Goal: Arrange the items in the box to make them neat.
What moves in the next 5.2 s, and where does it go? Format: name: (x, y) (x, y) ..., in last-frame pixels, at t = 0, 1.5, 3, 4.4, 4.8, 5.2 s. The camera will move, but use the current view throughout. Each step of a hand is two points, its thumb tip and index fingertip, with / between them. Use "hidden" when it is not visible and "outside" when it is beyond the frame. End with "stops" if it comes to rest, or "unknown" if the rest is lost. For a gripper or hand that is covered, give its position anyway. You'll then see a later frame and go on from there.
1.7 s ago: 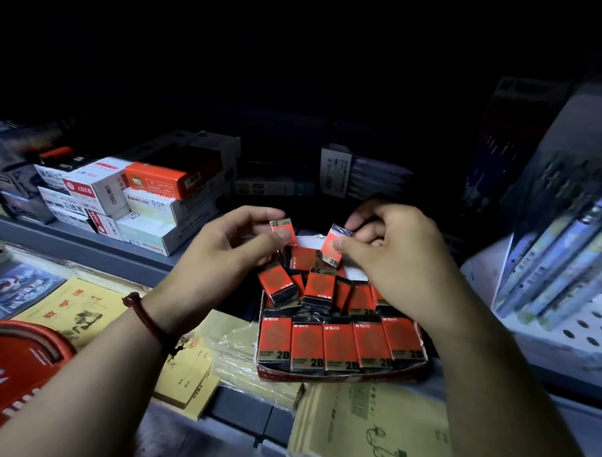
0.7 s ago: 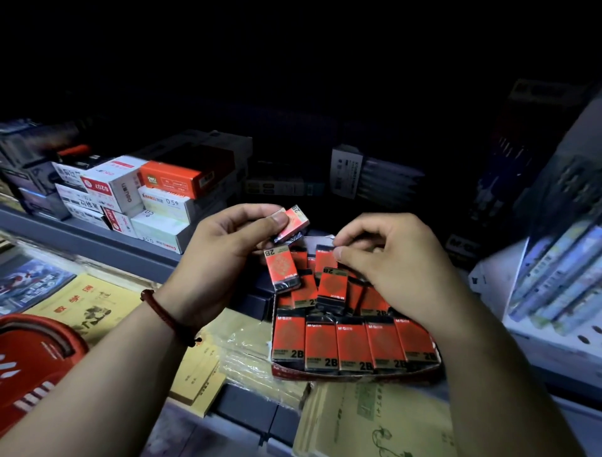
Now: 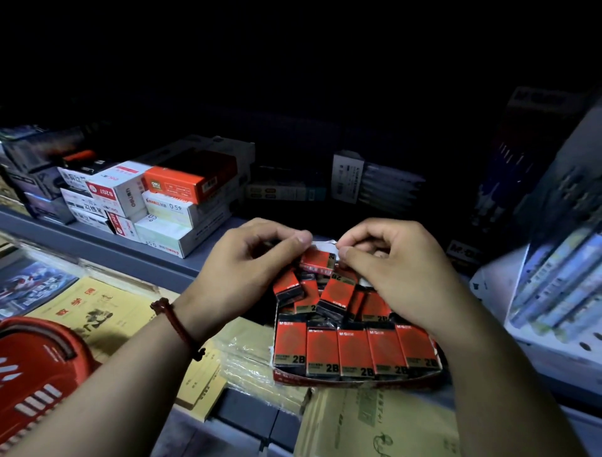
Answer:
red and black 2B eraser: (318, 261) (371, 262) (361, 273) stops
red and black 2B eraser: hidden (311, 257) (311, 257) (324, 250) (329, 233) (388, 249)
red and black 2B eraser: (287, 285) (287, 285) (287, 285) (287, 285) (287, 285) (302, 285)
left hand: (309, 234)/(310, 240) (296, 231)/(303, 230) (290, 248)/(294, 256) (314, 253)/(314, 240) (322, 246)/(316, 223) (318, 255)/(319, 251)
right hand: (343, 248)/(338, 251) (379, 249)/(381, 248) (357, 244)/(348, 256) (334, 258)/(328, 239) (340, 233)/(343, 217) (397, 226)/(394, 230)

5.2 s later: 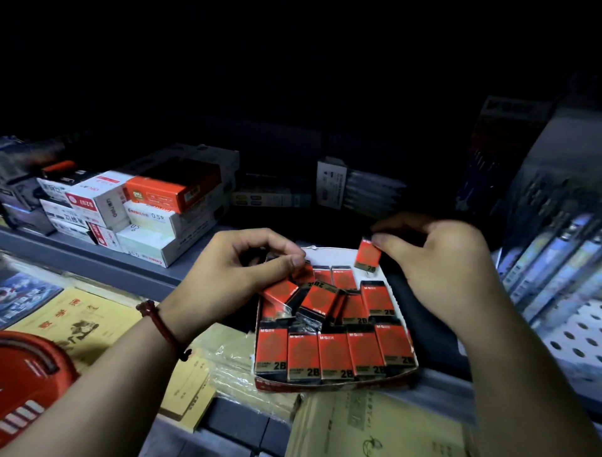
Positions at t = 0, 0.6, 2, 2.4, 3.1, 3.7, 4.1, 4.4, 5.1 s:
red and black 2B eraser: (368, 254) (365, 277) hidden hidden hidden hidden (365, 276) stops
red and black 2B eraser: (281, 293) (281, 288) (326, 265) (323, 275) (322, 275) (322, 275) (322, 275) (322, 275) hidden
red and black 2B eraser: (319, 302) (319, 302) (319, 302) (319, 302) (319, 302) (330, 291) (363, 247) (348, 270) (342, 275)
red and black 2B eraser: hidden (290, 300) (290, 300) (290, 300) (290, 300) (287, 294) (278, 278) (293, 270) (324, 265)
left hand: (300, 262)/(301, 258) (259, 286)/(292, 255) (302, 265)/(295, 251) (304, 262)/(294, 252) (288, 264)/(293, 254) (285, 309)/(295, 275) (265, 262)/(279, 258) (276, 259)/(281, 252) (307, 253)/(307, 245)
right hand: (376, 231)/(373, 236) (363, 258)/(363, 266) (334, 247)/(338, 247) (326, 258)/(321, 260) (332, 266)/(333, 277) (325, 306)/(326, 278) (368, 238)/(375, 235) (348, 261)/(342, 251) (347, 244)/(338, 228)

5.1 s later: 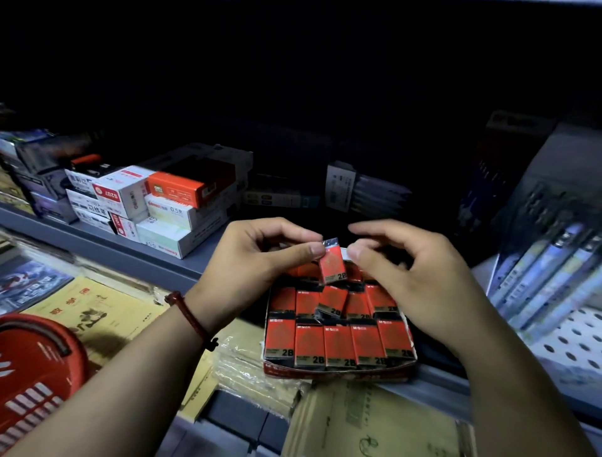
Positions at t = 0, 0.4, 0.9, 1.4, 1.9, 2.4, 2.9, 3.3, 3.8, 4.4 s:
red and black 2B eraser: (354, 272) (354, 272) (354, 272) (354, 272) (354, 272) (354, 272) (342, 271) (349, 250) (333, 243) (361, 257)
red and black 2B eraser: (332, 263) (373, 248) (370, 270) stops
left hand: (317, 251)/(316, 243) (318, 288)/(325, 269) (323, 311)/(330, 276) (336, 310)/(333, 278) (331, 287)/(334, 281) (328, 284)/(331, 282) (330, 281)/(333, 279) (324, 262)/(326, 254) (315, 256)/(313, 238) (331, 293)/(330, 276)
right hand: (355, 244)/(347, 228) (382, 234)/(373, 229) (378, 259)/(367, 253) (381, 260)/(368, 259) (375, 259)/(366, 267) (350, 254)/(341, 253) (344, 258)/(342, 260) (358, 236)/(359, 234) (349, 238)/(339, 226) (356, 251)/(375, 247)

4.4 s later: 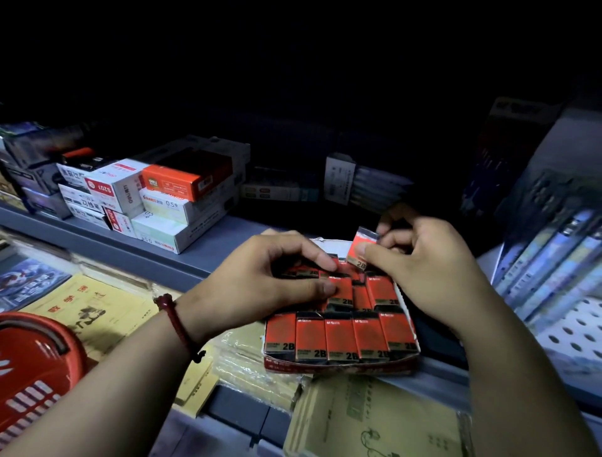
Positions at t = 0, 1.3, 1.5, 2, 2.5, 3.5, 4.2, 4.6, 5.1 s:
red cardboard display box of erasers: (340, 309) (340, 309) (340, 309) (340, 309) (340, 309) (338, 307) (338, 307) (338, 316) (321, 286)
red and black 2B eraser: (362, 249) (351, 264) stops
left hand: (331, 286)/(331, 269) (315, 251)/(318, 235) (290, 247)/(301, 252) (296, 249)/(316, 252) (310, 255)/(325, 253) (308, 255)/(333, 244) (303, 270)/(304, 215) unknown
right hand: (357, 243)/(376, 239) (363, 252)/(357, 263) (366, 238)/(355, 251) (364, 231)/(357, 268) (358, 245)/(342, 256) (385, 220)/(358, 246) (382, 231)/(364, 238) (368, 405)/(367, 246) (334, 366)/(354, 218)

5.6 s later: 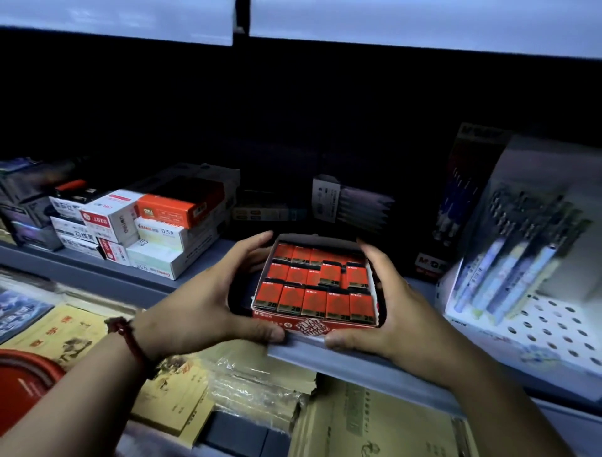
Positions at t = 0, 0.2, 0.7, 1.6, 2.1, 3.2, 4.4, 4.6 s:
red cardboard display box of erasers: (317, 285) (314, 285) (323, 283) (324, 282) (323, 283) (324, 284) stops
left hand: (279, 342)/(277, 232) (308, 329)/(282, 233) (324, 331)/(309, 249) (327, 334)/(337, 259) (331, 332)/(346, 254) (332, 331)/(342, 268) (341, 322)/(346, 265) (330, 332)/(336, 263)
right hand: (322, 349)/(354, 234) (318, 336)/(355, 233) (322, 339)/(349, 254) (326, 335)/(351, 261) (328, 340)/(358, 250) (332, 341)/(352, 254) (343, 327)/(350, 256) (342, 335)/(358, 253)

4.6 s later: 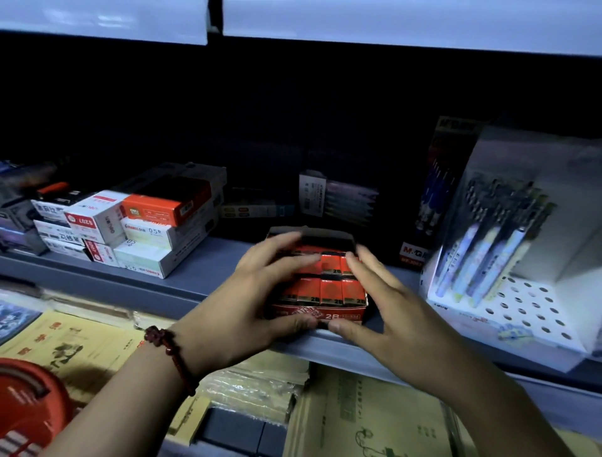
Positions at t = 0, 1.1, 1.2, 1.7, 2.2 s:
left hand: (318, 321)/(323, 255) (274, 311)/(281, 275) (273, 311)/(280, 275) (295, 307)/(297, 275) (286, 314)/(284, 270)
right hand: (330, 323)/(344, 244) (342, 317)/(333, 268) (342, 319)/(333, 268) (329, 308)/(328, 266) (330, 314)/(331, 267)

